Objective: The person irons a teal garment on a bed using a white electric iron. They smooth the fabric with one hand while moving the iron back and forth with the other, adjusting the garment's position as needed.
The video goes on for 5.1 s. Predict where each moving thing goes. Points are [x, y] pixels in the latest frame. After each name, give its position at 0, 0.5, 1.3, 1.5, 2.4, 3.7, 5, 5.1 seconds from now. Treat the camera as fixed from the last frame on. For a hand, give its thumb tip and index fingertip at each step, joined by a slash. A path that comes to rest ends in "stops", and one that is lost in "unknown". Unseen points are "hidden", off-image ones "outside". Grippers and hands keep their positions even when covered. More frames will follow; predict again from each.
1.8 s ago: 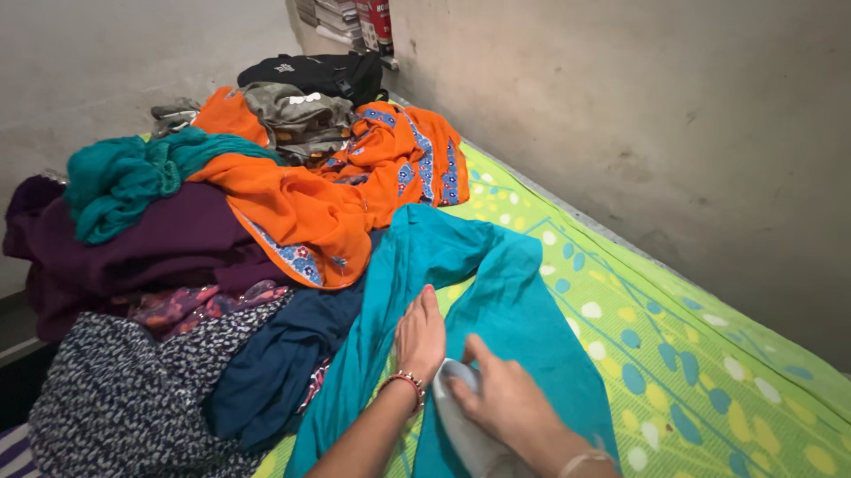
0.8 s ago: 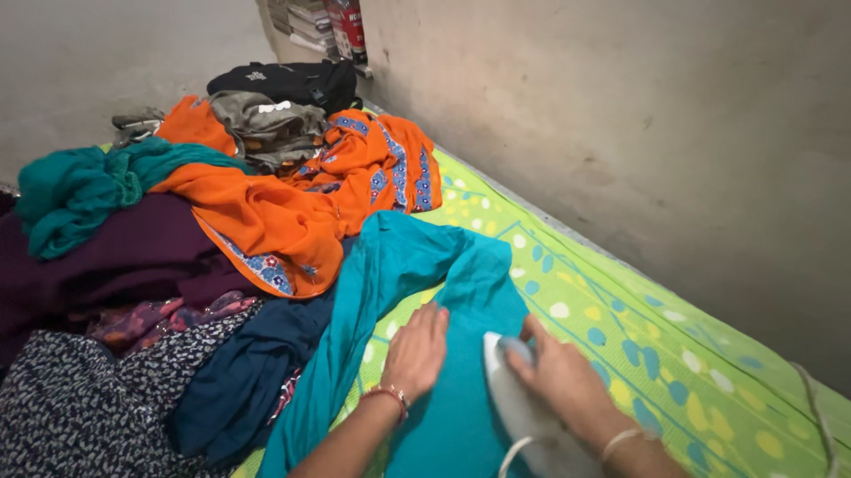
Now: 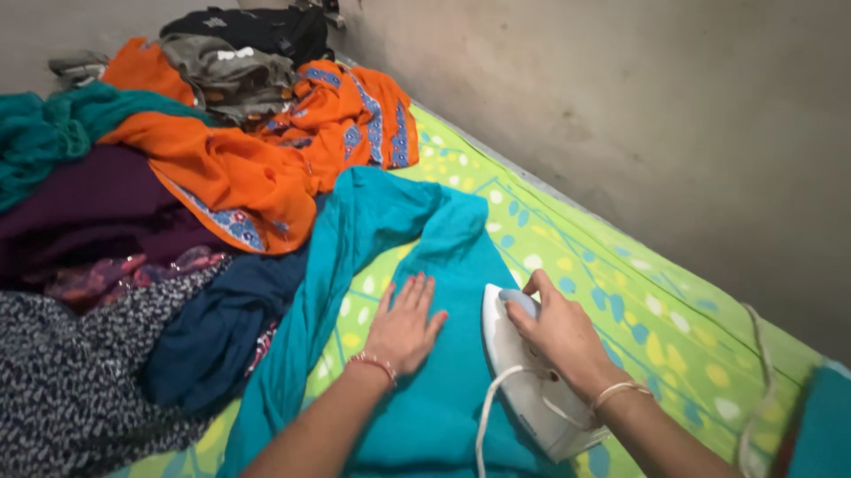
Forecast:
white electric iron: [543, 369] [544, 399] [648, 292] [663, 312] [650, 328] stops
teal trousers with lace cuffs: [449, 332] [449, 332] [449, 332] [449, 332] [449, 332] [429, 333] [453, 268] [464, 268]
left hand: [442, 315]/[428, 278] [443, 314]/[426, 301] [531, 305]/[513, 322] [582, 361]/[561, 381] [638, 427]/[613, 438] [395, 403]/[375, 384] [438, 165]/[459, 139] [450, 161]/[472, 153]
right hand: [510, 303]/[529, 297] [511, 332]/[529, 320] [735, 272]/[707, 276] [759, 316]/[718, 313] [578, 292]/[568, 280] [496, 433]/[472, 428] [443, 164]/[451, 171] [453, 149]/[456, 153]

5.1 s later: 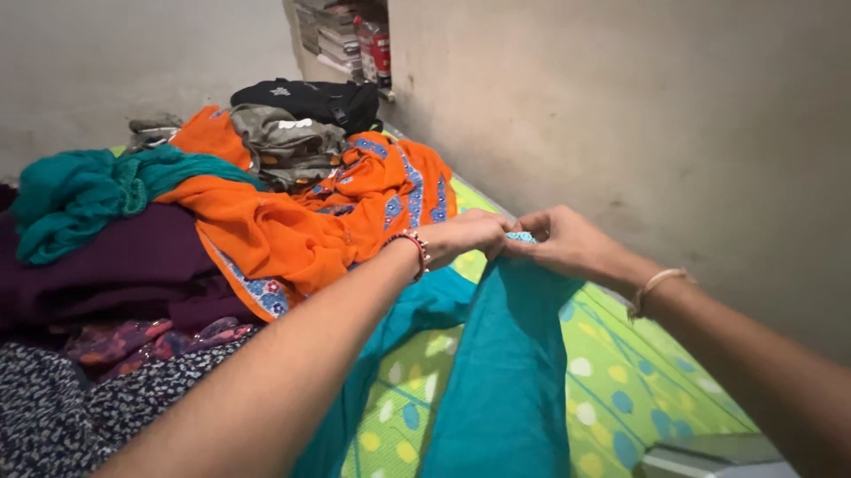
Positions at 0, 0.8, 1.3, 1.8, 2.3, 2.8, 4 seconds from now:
white electric iron: [705, 459] [705, 459] [705, 459] [705, 459] [705, 459] outside [593, 470]
teal trousers with lace cuffs: [503, 372] [528, 361] [507, 374] [512, 388] [508, 448] stops
left hand: [495, 253]/[517, 244] [497, 274]/[492, 261] [505, 305]/[503, 273] [398, 270]/[394, 265] [591, 329]/[601, 296] [611, 421]/[606, 381] outside/[451, 426]
right hand: [501, 245]/[502, 246] [599, 256]/[592, 253] [526, 291]/[545, 267] [565, 289]/[583, 262] [796, 376]/[788, 373] outside [571, 389]/[603, 422]

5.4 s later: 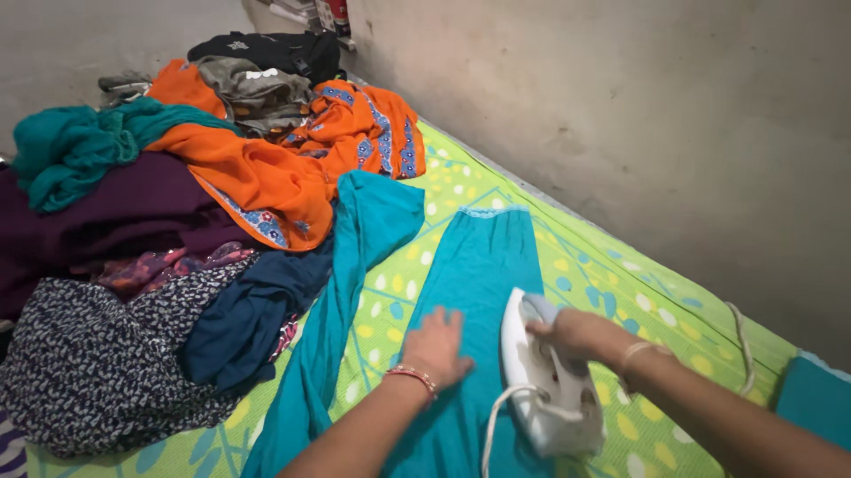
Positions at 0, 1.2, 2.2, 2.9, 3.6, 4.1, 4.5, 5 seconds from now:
white electric iron: [548, 372] [543, 386] [559, 372] [547, 361] [475, 379] [481, 330] [535, 349] [513, 374]
left hand: [471, 369]/[456, 318] [447, 430]/[443, 319] [459, 376]/[456, 366] [426, 354]/[414, 331] [376, 315]/[357, 304] [399, 306]/[392, 296] [427, 330]/[415, 311] [417, 327]/[405, 310]
right hand: [526, 325]/[564, 348] [530, 350]/[552, 352] [550, 328]/[570, 350] [535, 327]/[545, 324] [468, 360]/[461, 333] [477, 304]/[477, 287] [530, 322]/[540, 312] [480, 328]/[515, 325]

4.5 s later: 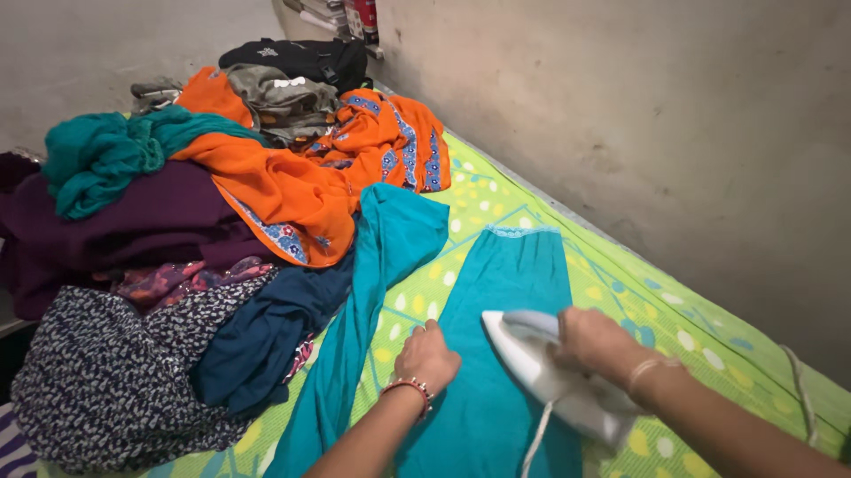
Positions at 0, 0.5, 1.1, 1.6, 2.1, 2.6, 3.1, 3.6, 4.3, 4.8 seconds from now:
white electric iron: [556, 374] [535, 401] [528, 363] [545, 367] [563, 371] [561, 343] [548, 303] [516, 257] [463, 312] [497, 294]
left hand: [445, 353]/[432, 332] [434, 349]/[422, 331] [430, 363]/[420, 368] [438, 376]/[411, 370] [496, 392]/[477, 311] [499, 407]/[468, 312] [474, 298]/[459, 272] [459, 240]/[447, 232] [462, 219]/[447, 212] [458, 222]/[448, 227]
right hand: [555, 351]/[565, 340] [503, 356]/[539, 354] [499, 334]/[516, 321] [522, 306]/[546, 346] [550, 315]/[566, 362] [547, 284]/[562, 321] [530, 249]/[546, 280] [504, 210]/[515, 237] [453, 278]/[468, 298] [475, 237]/[494, 252]

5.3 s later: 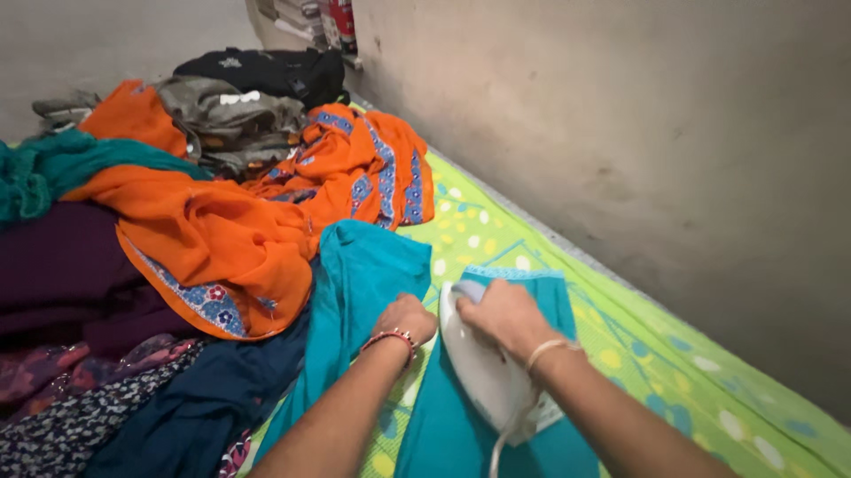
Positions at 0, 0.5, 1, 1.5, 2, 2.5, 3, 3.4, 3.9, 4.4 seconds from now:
white electric iron: [492, 365] [575, 420] [561, 309] [578, 399] [586, 448] [576, 324] [576, 378] outside outside [495, 420]
left hand: [425, 316]/[406, 307] [482, 359]/[466, 322] [508, 320]/[484, 282] [479, 382]/[454, 335] [473, 385]/[444, 338] [476, 374]/[443, 327] [471, 375]/[440, 327] [442, 390]/[425, 352] [401, 356]/[391, 366] [393, 359]/[384, 372]
right hand: [460, 301]/[490, 312] [551, 337]/[577, 370] [547, 245]/[568, 268] [558, 323]/[575, 362] [570, 373]/[594, 412] [565, 254]/[584, 276] [551, 305]/[570, 349] [543, 410]/[580, 443] [437, 445]/[480, 461] [455, 346]/[492, 359]

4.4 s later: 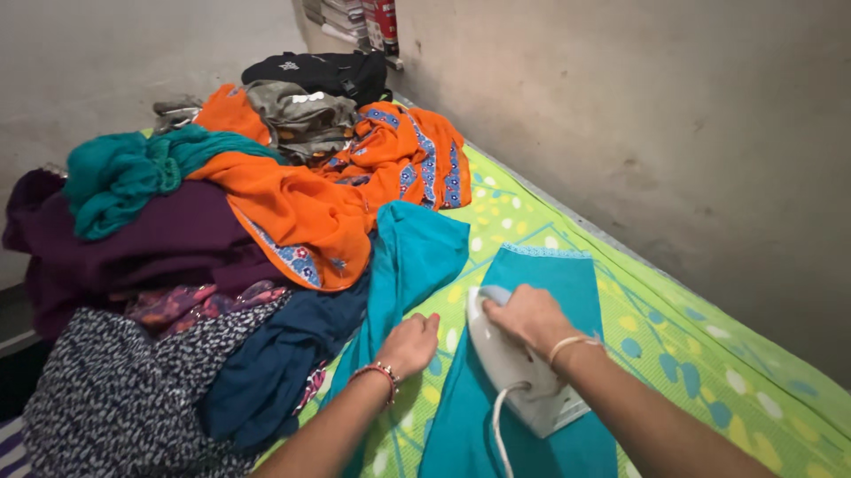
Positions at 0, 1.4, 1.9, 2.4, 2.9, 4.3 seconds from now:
white electric iron: [519, 361] [560, 433] [609, 439] [609, 450] outside [438, 470]
left hand: [433, 314]/[424, 328] [449, 370]/[451, 342] [449, 381]/[441, 341] [439, 399]/[431, 386] [430, 393]/[427, 386] [422, 342]/[418, 338]
right hand: [485, 301]/[516, 314] [551, 389]/[584, 411] [583, 362]/[613, 409] [580, 370]/[613, 409] [599, 406]/[632, 440] outside/[475, 477]

